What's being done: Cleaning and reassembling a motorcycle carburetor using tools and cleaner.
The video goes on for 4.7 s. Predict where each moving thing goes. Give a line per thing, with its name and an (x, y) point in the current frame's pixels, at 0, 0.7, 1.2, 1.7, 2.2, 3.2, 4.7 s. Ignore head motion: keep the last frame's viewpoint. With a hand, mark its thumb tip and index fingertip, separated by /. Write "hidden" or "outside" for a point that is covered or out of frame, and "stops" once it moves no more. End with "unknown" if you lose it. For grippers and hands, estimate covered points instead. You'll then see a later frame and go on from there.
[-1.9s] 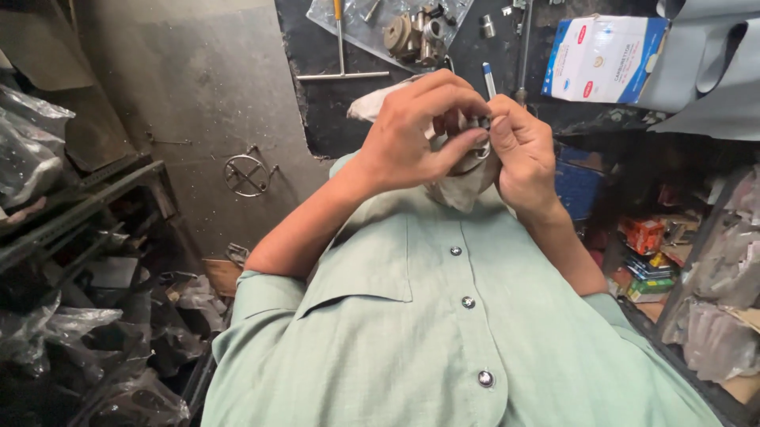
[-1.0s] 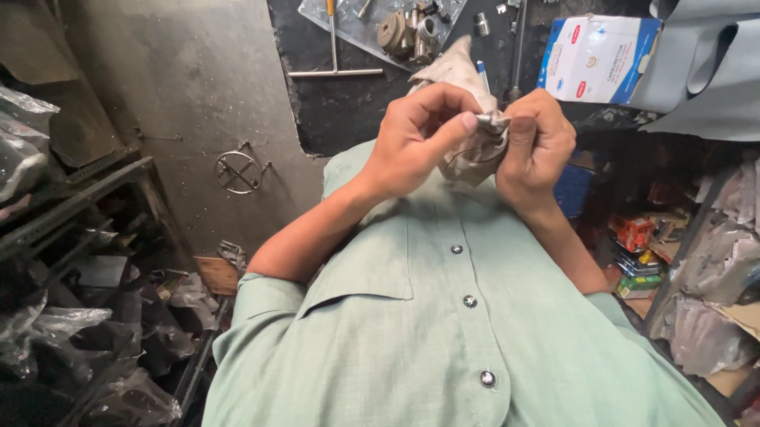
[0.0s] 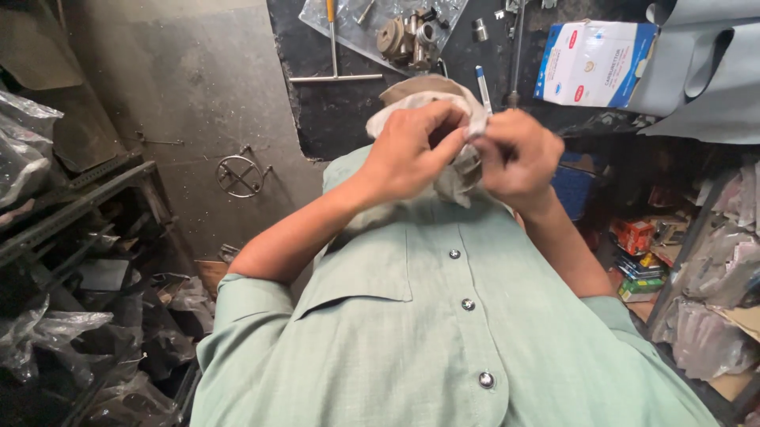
dirty off-white rag: (442, 104) (494, 124) (485, 106) (441, 103) (397, 93) (436, 136) (410, 64)
small metal carburetor part: (473, 134) (481, 117) (502, 144) (496, 134) (494, 135) (475, 136) (524, 129)
left hand: (464, 133)/(461, 129) (467, 122)/(470, 108) (491, 147)/(490, 132) (487, 154)/(487, 113) (472, 143)/(482, 123) (462, 138)/(464, 125) (522, 25)/(510, 8)
right hand: (471, 133)/(485, 131) (530, 97)/(524, 98) (506, 151)/(526, 118) (495, 139)/(501, 124) (491, 137)/(491, 139) (473, 146)/(482, 131) (523, 138)/(536, 128)

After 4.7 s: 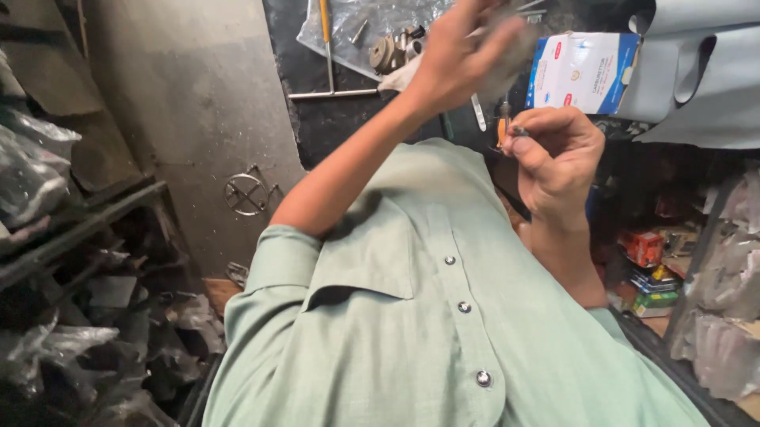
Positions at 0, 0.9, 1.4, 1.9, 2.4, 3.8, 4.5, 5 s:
dirty off-white rag: (406, 76) (567, 63) stops
small metal carburetor part: (518, 132) (684, 176) (727, 268) hidden hidden hidden hidden hidden
grey plastic oil bottle: hidden hidden hidden hidden hidden (537, 231) (488, 198) (472, 180)
red bottle cap: hidden hidden hidden hidden hidden (601, 223) (552, 188) (541, 175)
left hand: (511, 33)/(498, 19) (685, 176)/(682, 176) (724, 275)/(725, 270) unknown
right hand: (518, 141)/(529, 130) (658, 201)/(648, 198) (704, 282)/(688, 279) outside outside (572, 254)/(602, 197) (547, 207)/(550, 169) (532, 198)/(542, 155)

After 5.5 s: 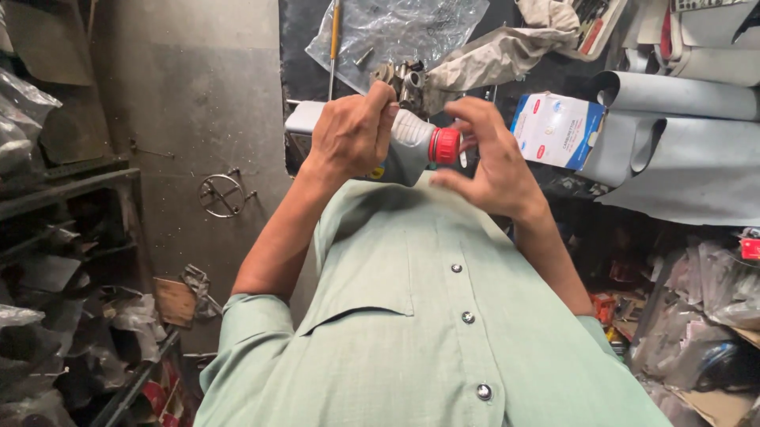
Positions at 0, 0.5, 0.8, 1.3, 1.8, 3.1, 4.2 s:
grey plastic oil bottle: (366, 144) (372, 147) (374, 148) (383, 150) (383, 146) (381, 143) (384, 136)
red bottle cap: (446, 146) (478, 141) (479, 146) (479, 151) stops
left hand: (394, 102)/(385, 103) (392, 101)/(385, 103) (406, 105)/(395, 105) (432, 115)/(415, 120) (441, 118)/(424, 122) stops
right hand: (435, 169)/(448, 116) (461, 156)/(489, 136) (464, 163)/(496, 130) (467, 173)/(493, 130) (470, 173)/(493, 131) (467, 172)/(490, 129) (464, 170)/(484, 129)

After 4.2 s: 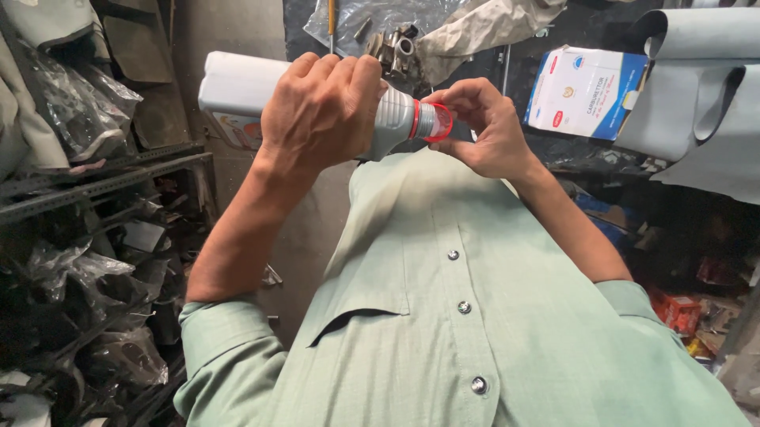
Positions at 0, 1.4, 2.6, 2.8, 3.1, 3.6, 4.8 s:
grey plastic oil bottle: (311, 107) (311, 101) (318, 85) (324, 88) (336, 112) (357, 123) (352, 129)
red bottle cap: (438, 122) (433, 121) (435, 117) (441, 117) (443, 119) (419, 111) (408, 102)
left hand: (380, 82)/(358, 89) (386, 78)/(362, 84) (385, 77)/(365, 77) (371, 73)/(355, 73) (322, 73)/(328, 73) (333, 90)/(349, 94) (343, 93)/(352, 101)
right hand: (430, 144)/(444, 97) (425, 146)/(437, 95) (429, 145)/(439, 90) (432, 142)/(445, 89) (438, 144)/(454, 88) (423, 134)/(415, 89) (404, 115)/(408, 85)

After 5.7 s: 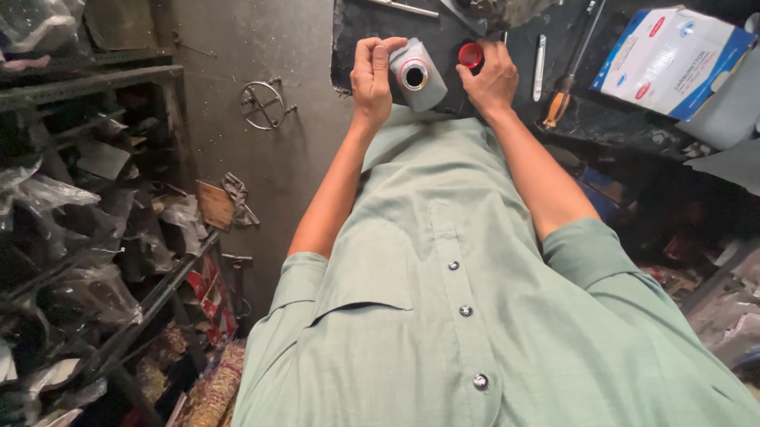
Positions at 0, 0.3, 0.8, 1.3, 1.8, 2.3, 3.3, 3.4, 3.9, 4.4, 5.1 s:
small metal carburetor part: hidden hidden (510, 107) (529, 109) (495, 94) (490, 96) (522, 128) (523, 131) (530, 133) stops
grey plastic oil bottle: (414, 77) (415, 94) stops
red bottle cap: (471, 56) (489, 53) (557, 116) (577, 116) (521, 65) (471, 85) (471, 85) (471, 85) (471, 85) (471, 85) hidden
left hand: (379, 47)/(389, 48) (348, 61)/(348, 57) (500, 103)/(506, 95) (519, 113)/(531, 100) (482, 96)/(497, 95) (473, 90)/(489, 91) (512, 111)/(524, 128) (513, 109)/(525, 128) (519, 113)/(526, 131) (518, 122)/(531, 134) (516, 119)/(534, 129)
right hand: (459, 66)/(479, 42) (477, 66)/(501, 39) (536, 130)/(570, 104) (552, 131)/(578, 109) (510, 82)/(553, 34) (486, 87)/(519, 48) (545, 187)/(537, 135) (545, 184)/(539, 131) (535, 190)/(546, 130) (531, 197)/(549, 132) (515, 191)/(549, 129)

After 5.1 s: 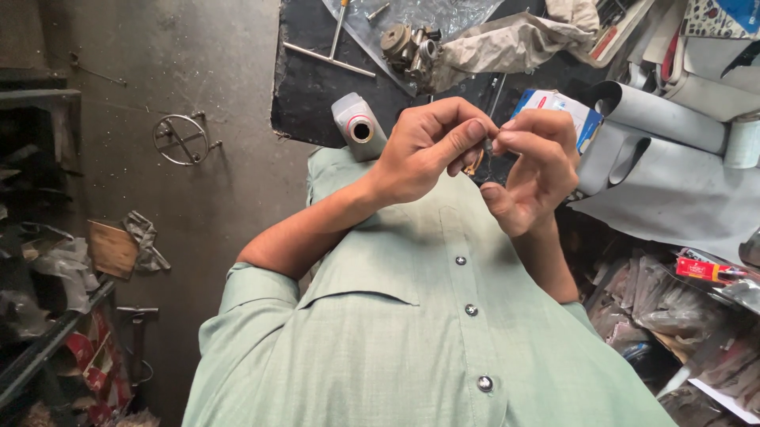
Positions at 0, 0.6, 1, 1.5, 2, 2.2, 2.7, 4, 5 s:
small metal carburetor part: (489, 141) (486, 141) (483, 137) (486, 138) (482, 141) (482, 141) (483, 137) (474, 122) (474, 135)
left hand: (478, 125)/(491, 136) (474, 122)/(491, 132) (475, 121)/(490, 132) (480, 122)/(466, 144) (479, 119)/(465, 143) (479, 119)/(465, 142) (475, 118)/(483, 135) (463, 120)/(461, 123) (474, 128)/(451, 113)
right hand: (483, 186)/(505, 133) (477, 187)/(500, 137) (472, 184)/(497, 138) (477, 185)/(495, 136) (482, 188)/(493, 138) (482, 189)/(492, 139) (478, 188)/(494, 139) (467, 128)/(489, 99) (475, 137)/(505, 97)

